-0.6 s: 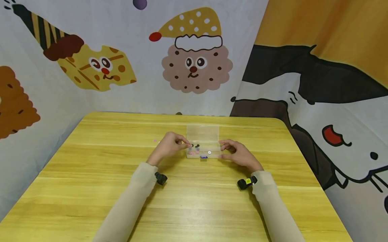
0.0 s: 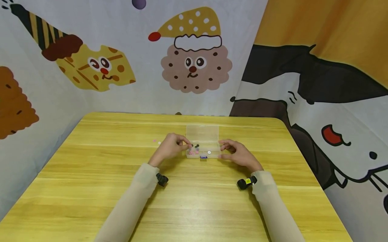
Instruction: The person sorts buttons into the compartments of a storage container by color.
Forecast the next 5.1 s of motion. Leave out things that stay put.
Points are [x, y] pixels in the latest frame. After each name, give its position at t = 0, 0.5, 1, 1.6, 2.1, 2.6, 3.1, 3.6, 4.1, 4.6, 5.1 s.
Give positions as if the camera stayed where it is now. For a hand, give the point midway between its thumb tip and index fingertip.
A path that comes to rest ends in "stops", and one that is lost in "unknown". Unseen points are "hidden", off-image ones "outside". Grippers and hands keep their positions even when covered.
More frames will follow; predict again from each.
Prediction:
left hand: [192, 146] [186, 142] [180, 137] [168, 134] [162, 135] [156, 138] [155, 141] stops

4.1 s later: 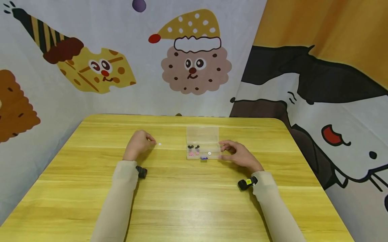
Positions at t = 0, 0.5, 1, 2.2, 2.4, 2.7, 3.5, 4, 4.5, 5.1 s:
small pink button: [155, 143] [156, 143] [156, 142] [165, 139] [169, 138] [173, 137] [183, 140] [190, 144] [192, 148] hidden
left hand: [156, 143] [156, 143] [157, 143] [166, 139] [169, 138] [173, 137] [184, 141] [190, 145] [193, 148] [190, 145]

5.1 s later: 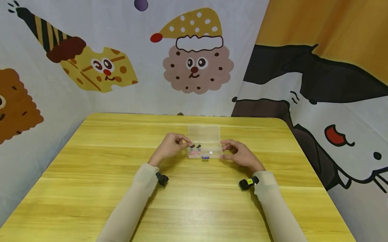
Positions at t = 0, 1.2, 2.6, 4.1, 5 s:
left hand: [191, 145] [175, 137] [162, 142] [162, 144] [169, 142]

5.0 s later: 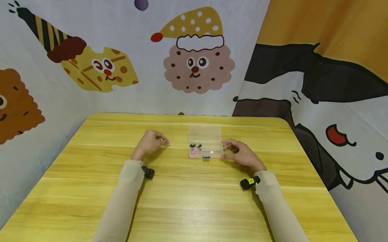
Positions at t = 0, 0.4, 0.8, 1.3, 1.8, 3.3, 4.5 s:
small white button: [169, 143] [177, 142] [182, 142] [188, 143] [193, 145] [198, 149] hidden
left hand: [170, 142] [178, 142] [184, 142] [189, 144] [195, 146] [204, 152] [202, 158]

